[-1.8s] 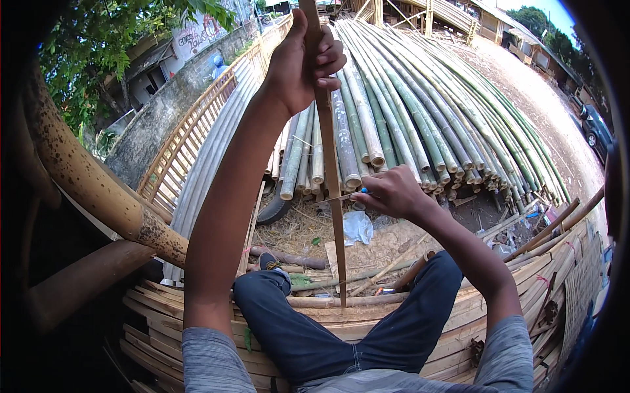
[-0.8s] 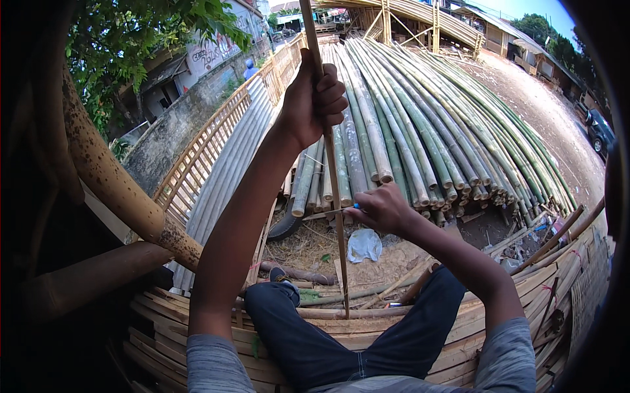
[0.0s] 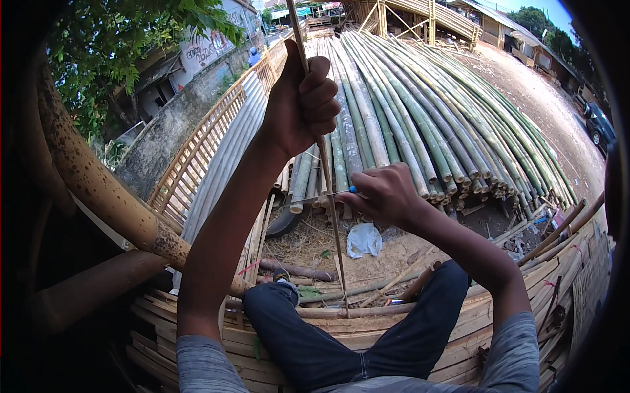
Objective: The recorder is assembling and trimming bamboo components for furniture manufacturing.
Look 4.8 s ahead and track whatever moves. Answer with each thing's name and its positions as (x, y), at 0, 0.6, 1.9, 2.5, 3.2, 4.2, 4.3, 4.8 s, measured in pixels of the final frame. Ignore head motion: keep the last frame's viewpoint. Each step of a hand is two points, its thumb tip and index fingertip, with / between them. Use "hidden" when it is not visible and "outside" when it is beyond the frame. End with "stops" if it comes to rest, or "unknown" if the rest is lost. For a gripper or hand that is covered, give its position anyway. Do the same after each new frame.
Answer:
long thin bamboo strip: (324, 157) (317, 159) (324, 164) (327, 186) (317, 192) (317, 175) (317, 175) (316, 182)
knife with blue handle: (340, 194) (335, 186) (341, 250) (331, 196) (338, 256) (329, 223) (321, 192) (332, 236)
left hand: (294, 44)/(300, 88) (283, 45)/(289, 85) (286, 46)/(290, 81) (296, 41)/(289, 76) (272, 50)/(274, 79) (287, 49)/(282, 79) (289, 47)/(282, 78) (281, 47)/(276, 78)
right hand: (339, 198)/(371, 194) (338, 190)/(367, 192) (341, 250)/(364, 242) (334, 204)/(362, 203) (341, 255)/(363, 249) (333, 228)/(358, 222) (328, 199)/(352, 199) (334, 240)/(355, 237)

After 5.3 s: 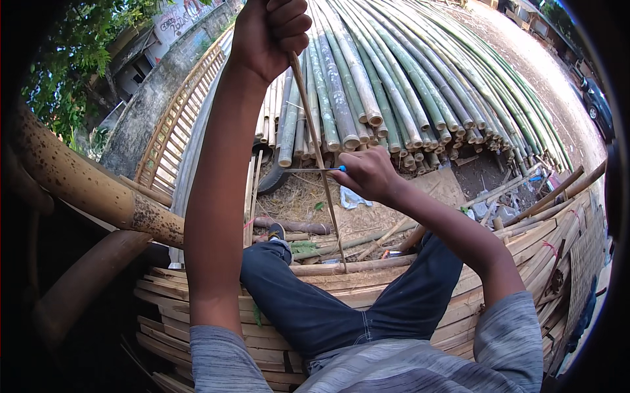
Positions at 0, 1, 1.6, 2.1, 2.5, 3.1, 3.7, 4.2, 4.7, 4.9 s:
long thin bamboo strip: (312, 128) (335, 133) (317, 121) (288, 121) (278, 101) (271, 101) (295, 101) (316, 102) (312, 105) (320, 113)
knife with blue handle: (327, 170) (354, 219) (350, 207) (343, 213) (338, 171) (333, 212) (335, 176) (344, 199) (341, 205) (337, 148)
left hand: outside/(267, 3) outside outside/(276, 4) outside/(236, 24) outside/(242, 25) outside/(237, 26) unknown
right hand: (331, 170)/(357, 169) (356, 221)/(377, 212) (348, 206)/(371, 197) (343, 216)/(362, 204) (334, 180)/(354, 178) (334, 212)/(356, 203) (335, 182)/(358, 176) (345, 202)/(365, 192) (343, 209)/(364, 201) (335, 157)/(361, 156)

